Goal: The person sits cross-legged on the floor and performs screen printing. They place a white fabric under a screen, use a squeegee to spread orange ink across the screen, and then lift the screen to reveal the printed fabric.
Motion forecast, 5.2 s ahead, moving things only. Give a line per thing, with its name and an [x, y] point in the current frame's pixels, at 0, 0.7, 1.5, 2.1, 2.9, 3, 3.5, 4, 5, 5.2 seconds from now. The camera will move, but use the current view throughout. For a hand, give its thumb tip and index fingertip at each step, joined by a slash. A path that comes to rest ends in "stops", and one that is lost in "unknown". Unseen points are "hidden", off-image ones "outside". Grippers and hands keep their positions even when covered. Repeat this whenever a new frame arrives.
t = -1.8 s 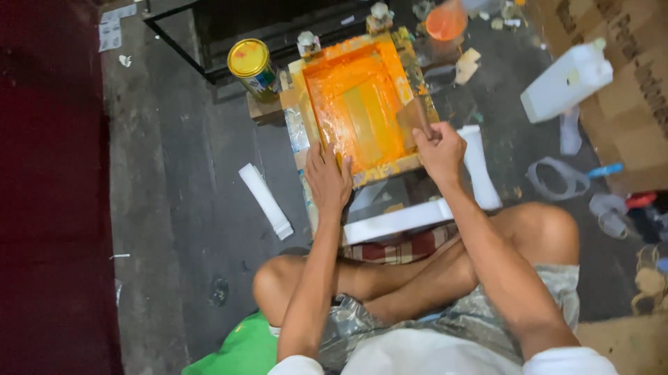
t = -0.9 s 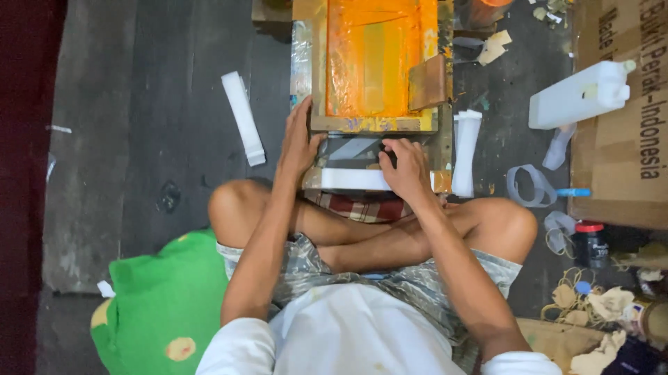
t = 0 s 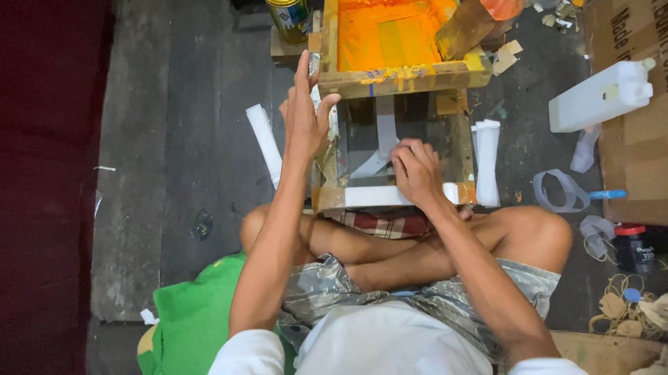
wooden printing screen with orange ink: [397, 36] [386, 71] [385, 83] stops
white fabric strip: [386, 125] [379, 126] [262, 140] stops
white fabric strip: hidden hidden hidden hidden hidden hidden [394, 161] [391, 197] [420, 186] [431, 191]
left hand: [337, 96]/[305, 58] [332, 153]/[306, 114] [249, 145]/[257, 149] [249, 141]/[247, 140] [355, 194]/[346, 185] [354, 187]/[347, 189] [356, 175]/[355, 177] [329, 201]/[328, 199] [372, 181]/[381, 171] [374, 185]/[383, 174]
right hand: [396, 158]/[394, 159] [420, 121]/[418, 108] [268, 159]/[259, 157] [280, 168]/[262, 164] [411, 191]/[428, 164] [410, 189]/[429, 164] [431, 195]/[430, 188] [434, 184]/[422, 184] [430, 192]/[428, 192] [402, 190]/[398, 193]

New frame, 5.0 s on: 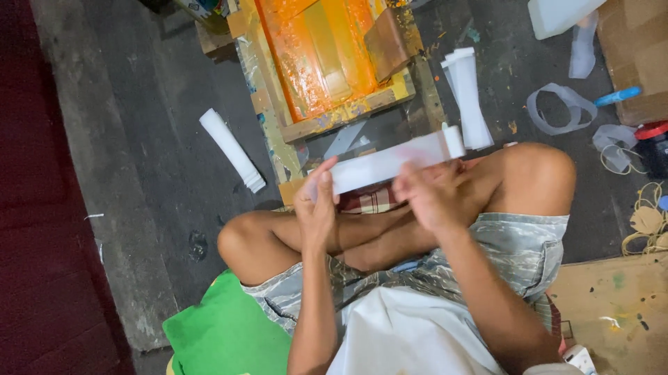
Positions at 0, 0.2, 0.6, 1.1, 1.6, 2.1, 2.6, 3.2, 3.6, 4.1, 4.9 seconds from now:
wooden printing screen with orange ink: [327, 50] [327, 50] [327, 50] [327, 50] [327, 50] [327, 50] [327, 50] [327, 50] [327, 50] outside outside
white fabric strip: [384, 164] [398, 166] [362, 171] [347, 191] [384, 171] [351, 169] [372, 180] [376, 155] [352, 152] [331, 90] [330, 88]
left hand: [328, 173]/[337, 159] [332, 178]/[339, 162] [302, 182]/[309, 166] [357, 178]/[367, 163] [336, 177]/[345, 166] [295, 184]/[292, 166] [304, 169]/[309, 152] [301, 143]/[269, 129] [291, 138]/[272, 129] [240, 77]/[221, 68] [236, 74]/[217, 67]
right hand: [397, 166]/[395, 167] [365, 173]/[363, 177] [409, 161]/[406, 153] [382, 191]/[386, 158] [349, 190]/[351, 193] [415, 156]/[410, 153] [424, 175]/[419, 173] [414, 169]/[408, 174] [388, 172]/[372, 169] [351, 154]/[345, 137] [349, 153]/[341, 136]

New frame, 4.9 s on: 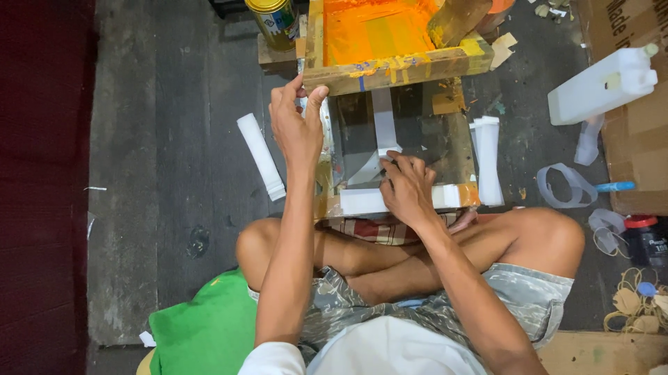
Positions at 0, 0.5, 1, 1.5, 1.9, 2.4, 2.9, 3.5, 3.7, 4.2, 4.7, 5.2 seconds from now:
wooden squeegee: [457, 19] [457, 19] [457, 19] [457, 19] [457, 19] [457, 19] [457, 19] [457, 19] [457, 19] [426, 81] [377, 50] [386, 108]
wooden printing screen with orange ink: [390, 33] [381, 75] [383, 85] stops
left hand: [323, 88]/[305, 77] [340, 157]/[322, 143] [371, 201]/[365, 176] [361, 204]/[360, 200] [357, 201]/[357, 192] [363, 217]/[360, 196] [366, 212]/[364, 188] [369, 214]/[368, 191] [358, 181]/[354, 166] [333, 91]/[323, 87] stops
right hand: [388, 181]/[382, 164] [431, 197]/[421, 184] [436, 219]/[431, 189] [445, 200]/[445, 194] [455, 203]/[457, 182] [455, 216]/[452, 193] [447, 220]/[440, 177] [451, 208]/[442, 186] [455, 181]/[467, 151] [426, 103]/[440, 106] [393, 72]/[382, 63] [398, 129]/[392, 117]

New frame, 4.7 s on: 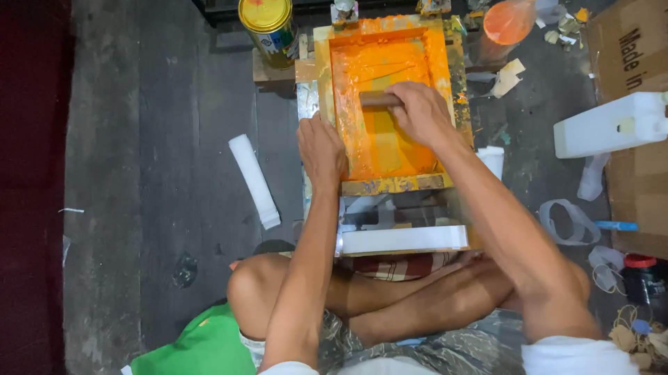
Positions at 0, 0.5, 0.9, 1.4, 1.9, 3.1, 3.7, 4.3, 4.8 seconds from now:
wooden squeegee: [384, 101] [394, 170] [388, 96] [392, 138] [395, 150] [394, 152] [391, 102] [396, 153] [386, 87]
right hand: [396, 108]/[386, 99] [402, 176]/[395, 162] [395, 112]/[393, 93] [405, 145]/[395, 131] [404, 161]/[398, 146] [399, 164]/[396, 148] [402, 107]/[395, 95] [403, 165]/[398, 144] [395, 88]/[394, 78]

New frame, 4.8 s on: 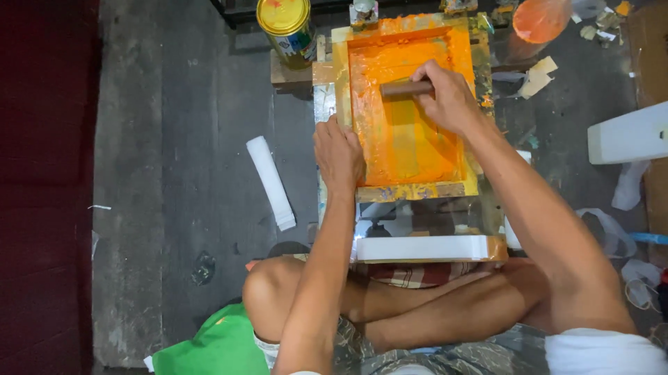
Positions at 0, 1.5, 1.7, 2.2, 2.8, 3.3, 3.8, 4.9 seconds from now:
wooden squeegee: [406, 91] [414, 155] [417, 178] [409, 98] [416, 171] [413, 129] [416, 128] [413, 97]
right hand: [415, 91]/[415, 81] [426, 161]/[418, 146] [425, 186]/[422, 170] [414, 110]/[415, 88] [425, 173]/[418, 160] [420, 148]/[417, 128] [427, 138]/[418, 122] [420, 103]/[418, 91]

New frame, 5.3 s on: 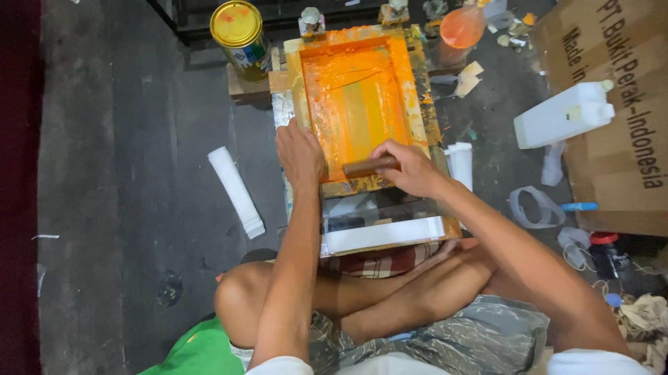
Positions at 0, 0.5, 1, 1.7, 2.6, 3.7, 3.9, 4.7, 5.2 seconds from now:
wooden squeegee: [369, 167] [357, 101] [365, 144] [354, 92] [365, 152] [363, 160] [358, 123] [365, 166] [352, 88]
left hand: [304, 129]/[296, 121] [302, 129]/[295, 120] [306, 132]/[296, 124] [306, 128]/[294, 117] [344, 166]/[339, 158] [335, 173]/[336, 155] [334, 139]/[329, 109] [334, 173]/[343, 156] [327, 101]/[328, 82]
right hand: [381, 171]/[375, 158] [366, 112]/[360, 94] [375, 146]/[367, 134] [363, 103]/[361, 89] [380, 159]/[377, 135] [384, 167]/[378, 145] [378, 135]/[372, 106] [388, 170]/[380, 157] [371, 99]/[369, 73]

